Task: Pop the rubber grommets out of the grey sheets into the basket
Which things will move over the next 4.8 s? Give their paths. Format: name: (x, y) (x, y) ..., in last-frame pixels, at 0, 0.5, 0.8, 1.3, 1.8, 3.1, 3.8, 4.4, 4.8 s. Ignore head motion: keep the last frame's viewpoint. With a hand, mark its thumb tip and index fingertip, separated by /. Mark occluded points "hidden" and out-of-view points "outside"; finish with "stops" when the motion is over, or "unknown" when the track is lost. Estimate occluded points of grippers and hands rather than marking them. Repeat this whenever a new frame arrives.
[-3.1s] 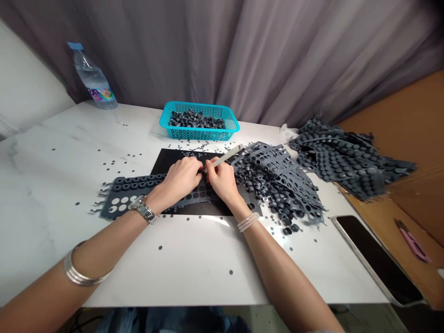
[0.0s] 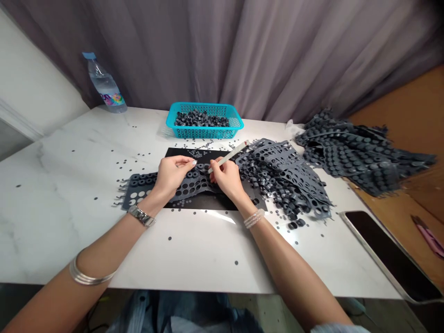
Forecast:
slim white craft knife: (230, 155) (245, 150) (231, 153) (226, 154) (220, 151) (247, 151) (224, 157) (219, 157) (223, 157)
left hand: (198, 162)/(196, 162) (200, 162)/(203, 163) (202, 167)/(205, 162) (202, 169)/(205, 168) (201, 167)/(205, 171) (187, 84)/(193, 96) (198, 175)/(203, 177) (198, 172)/(199, 178) (188, 158)/(188, 156)
right hand: (211, 160)/(211, 170) (226, 148)/(222, 158) (214, 154)/(212, 164) (209, 157)/(209, 167) (207, 158)/(205, 164) (230, 145)/(223, 157) (206, 161)/(205, 172) stops

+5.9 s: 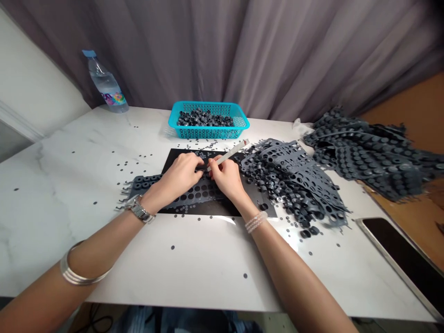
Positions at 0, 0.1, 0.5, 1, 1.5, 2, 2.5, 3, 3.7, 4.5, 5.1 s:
slim white craft knife: (230, 154) (229, 153) (227, 154) (230, 153) (229, 147) (224, 152) (223, 152) (220, 152) (235, 152) (227, 154) (226, 154)
small black rubber grommet: hidden hidden hidden (183, 141) (178, 158) hidden hidden hidden (175, 163) (178, 171) hidden
left hand: (201, 170)/(206, 165) (201, 172)/(207, 170) (203, 171)/(202, 174) (183, 142)/(181, 141) (184, 151)/(186, 143) (197, 170)/(202, 172) (197, 171)/(201, 172) (178, 141)/(179, 141) (174, 150)/(175, 146) (189, 159)/(195, 155) (202, 180)/(208, 174)
right hand: (210, 159)/(209, 168) (210, 159)/(209, 169) (209, 160)/(208, 170) (211, 156)/(209, 167) (211, 151)/(209, 162) (205, 157)/(203, 167) (204, 158)/(204, 169) (203, 159)/(202, 168) (216, 152)/(212, 163) (207, 162)/(206, 171) (206, 162)/(206, 173)

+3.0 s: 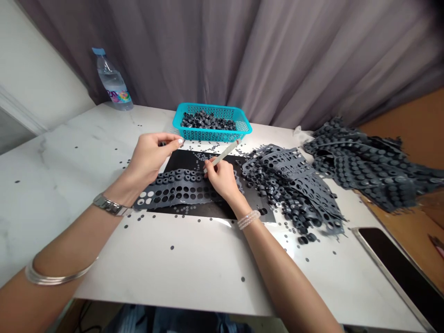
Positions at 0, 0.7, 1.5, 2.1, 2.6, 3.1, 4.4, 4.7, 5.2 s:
slim white craft knife: (223, 154) (238, 156) (230, 158) (229, 157) (224, 158) (237, 157) (239, 156) (225, 156) (224, 156)
small black rubber grommet: hidden (178, 163) (181, 171) hidden hidden hidden hidden hidden hidden
left hand: (183, 142)/(184, 142) (178, 151)/(180, 146) (193, 160)/(199, 156) (204, 181)/(210, 176) (202, 179)/(206, 182) (187, 158)/(187, 156) (211, 113)/(210, 112) (195, 172)/(201, 169) (193, 172)/(199, 173)
right hand: (206, 161)/(205, 170) (219, 155)/(215, 165) (210, 164)/(208, 173) (209, 164)/(208, 174) (207, 166)/(206, 176) (218, 158)/(213, 168) (219, 154)/(214, 166) (207, 159)/(205, 170) (204, 161)/(203, 174)

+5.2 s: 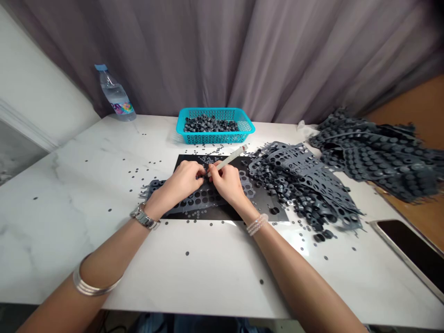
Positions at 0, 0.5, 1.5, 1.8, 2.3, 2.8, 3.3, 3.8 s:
slim white craft knife: (230, 158) (226, 159) (232, 162) (231, 162) (226, 161) (245, 158) stops
small black rubber grommet: hidden hidden hidden hidden hidden (189, 159) (171, 174) hidden
left hand: (200, 176)/(206, 177) (189, 155)/(192, 155) (199, 170)/(204, 166) (205, 182)/(210, 180) (205, 179)/(211, 183) (184, 159)/(186, 156) (180, 160)/(180, 154) (201, 97)/(200, 99)
right hand: (210, 164)/(211, 177) (209, 165)/(208, 175) (213, 167)/(211, 177) (212, 168)/(210, 177) (210, 169)/(209, 179) (223, 159)/(218, 170) stops

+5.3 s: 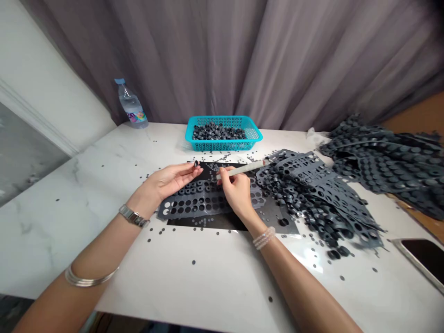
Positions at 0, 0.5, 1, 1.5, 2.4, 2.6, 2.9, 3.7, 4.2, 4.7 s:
slim white craft knife: (242, 169) (244, 169) (237, 173) (235, 173) (248, 171) (248, 171) (239, 173) (228, 175) (224, 173) (229, 173)
small black rubber grommet: (197, 164) hidden hidden hidden (189, 180) (185, 173) (181, 178) hidden hidden hidden
left hand: (193, 166)/(196, 163) (192, 160)/(190, 159) (195, 162)/(202, 163) (208, 189)/(213, 191) (196, 168)/(196, 164) (183, 162)/(185, 158) (191, 166)/(198, 155) (201, 191)/(206, 192) (199, 185)/(204, 189) (200, 189)/(204, 192)
right hand: (222, 167)/(217, 178) (222, 169)/(219, 182) (217, 175)/(216, 188) (215, 176)/(215, 190) (226, 169)/(222, 183) (224, 169)/(220, 181) (216, 172)/(213, 185) (208, 177)/(208, 190) stops

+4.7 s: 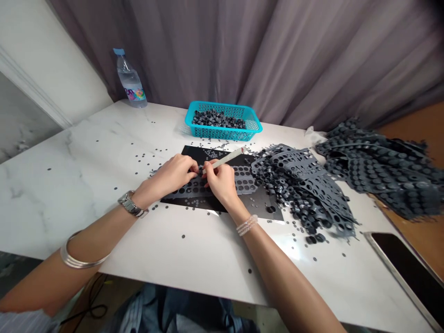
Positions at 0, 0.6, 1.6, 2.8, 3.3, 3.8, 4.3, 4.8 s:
slim white craft knife: (225, 159) (228, 159) (230, 149) (221, 155) (235, 154) (222, 156) (217, 156) (213, 154)
small black rubber grommet: hidden (183, 149) (175, 160) hidden (172, 159) hidden hidden hidden
left hand: (196, 172)/(199, 176) (185, 147)/(184, 147) (186, 154)/(191, 146) (184, 143)/(185, 143) (182, 145)/(178, 142) (184, 157)/(192, 149) (189, 169)/(194, 168) (191, 169)/(194, 172)
right hand: (206, 161)/(204, 171) (208, 158)/(204, 168) (211, 149)/(207, 158) (203, 156)/(201, 165) (214, 151)/(210, 158) (201, 155)/(199, 164) (196, 157)/(195, 169) (196, 158)/(195, 169)

